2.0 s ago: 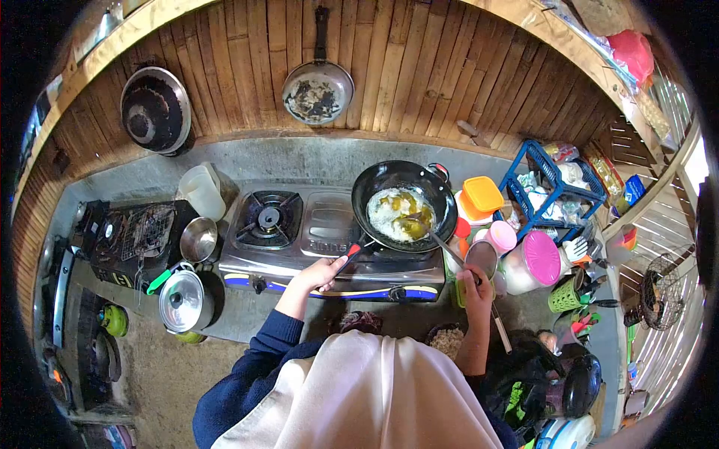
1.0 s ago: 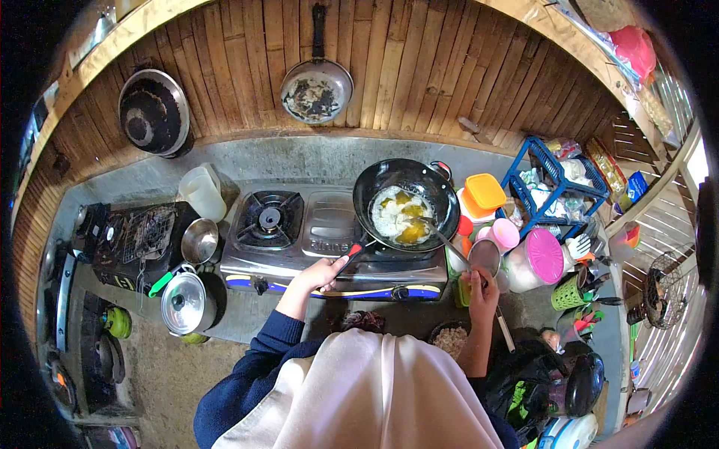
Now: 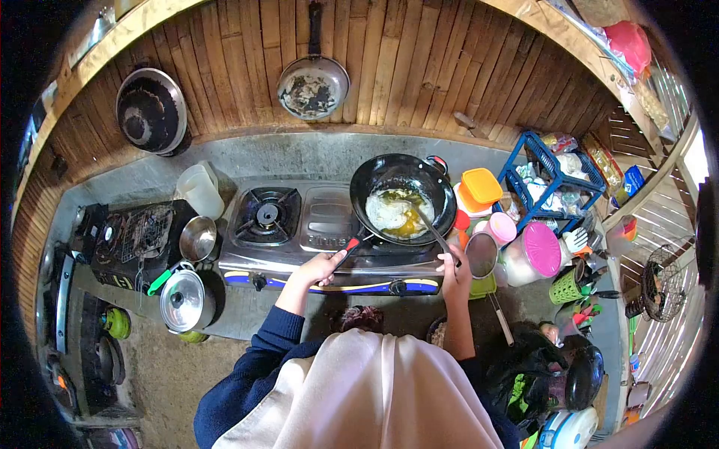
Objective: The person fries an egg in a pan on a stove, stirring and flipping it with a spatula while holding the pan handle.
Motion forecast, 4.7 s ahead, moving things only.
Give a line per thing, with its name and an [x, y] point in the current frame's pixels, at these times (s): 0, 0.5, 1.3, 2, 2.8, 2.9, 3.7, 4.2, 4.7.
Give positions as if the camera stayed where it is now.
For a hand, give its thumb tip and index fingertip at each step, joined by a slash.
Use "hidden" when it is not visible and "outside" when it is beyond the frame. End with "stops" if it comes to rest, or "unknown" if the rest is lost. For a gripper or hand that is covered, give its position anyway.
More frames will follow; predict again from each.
long metal spatula: [431, 229] [444, 248] [447, 242] [428, 219] [447, 249] [446, 249] [420, 213] [437, 244] [447, 256]
left hand: [346, 252]/[341, 266] [345, 252]/[340, 266] [346, 252]/[338, 270] [347, 252]/[340, 272] [343, 254]/[341, 266] [341, 255]/[338, 262] [330, 256]/[337, 255] stops
right hand: [446, 258]/[450, 246] [477, 278]/[478, 270] [475, 271]/[475, 262] [440, 251]/[442, 239] [473, 277]/[473, 269] [471, 277]/[471, 269] [431, 240]/[435, 227] [455, 276]/[457, 265] [479, 286]/[478, 278]

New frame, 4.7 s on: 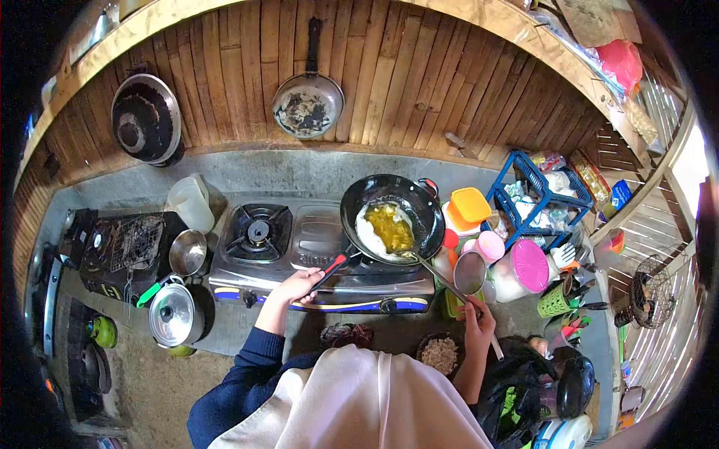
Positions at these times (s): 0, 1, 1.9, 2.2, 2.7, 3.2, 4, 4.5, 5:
long metal spatula: [438, 276] [405, 237] [435, 262] [428, 254] [409, 241] [426, 251] [406, 245] [406, 245] [425, 259]
left hand: [323, 274]/[325, 278] [329, 273]/[333, 257] stops
right hand: [470, 304]/[469, 297] [415, 274]/[422, 257] [462, 289]/[463, 280] [451, 281]/[451, 272] [419, 275]/[423, 261] [460, 278]/[462, 269] [424, 280]/[428, 268] [424, 280]/[428, 269] [462, 280]/[460, 272]

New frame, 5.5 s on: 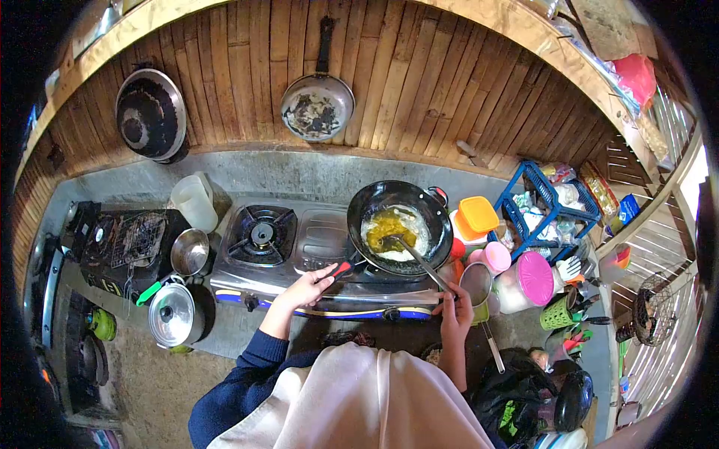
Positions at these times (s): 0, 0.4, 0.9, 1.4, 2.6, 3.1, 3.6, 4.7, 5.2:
long metal spatula: [424, 265] [407, 254] [424, 262] [435, 270] [435, 266] [434, 268] [417, 257] [428, 276] [405, 261]
right hand: [449, 295]/[450, 286] [422, 293]/[426, 280] [445, 293]/[447, 283] [467, 298]/[469, 288] [452, 296]/[453, 285] [464, 299]/[462, 294] [429, 297]/[433, 285] [450, 306]/[451, 301] [411, 299]/[417, 282]

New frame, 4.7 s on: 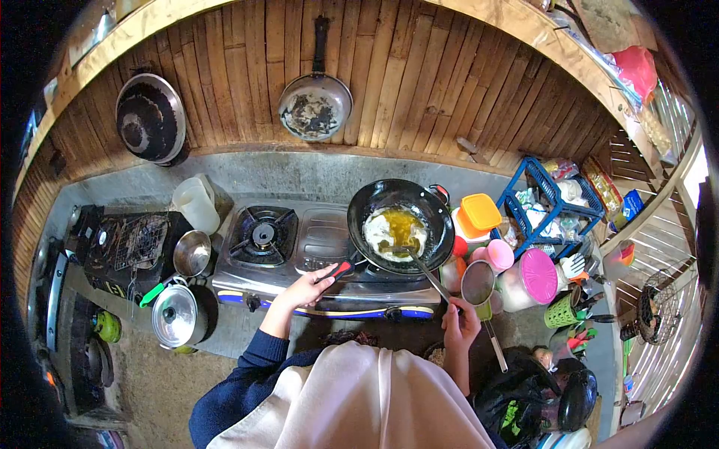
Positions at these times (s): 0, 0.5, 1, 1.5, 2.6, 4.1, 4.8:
long metal spatula: [428, 275] [405, 260] [421, 267] [435, 282] [422, 256] [421, 254] [437, 272]
right hand: [450, 306]/[451, 300] [412, 299]/[417, 282] [438, 302]/[441, 291] [458, 310]/[461, 301] [426, 287]/[432, 273] [429, 281]/[434, 268] [456, 298]/[457, 290]

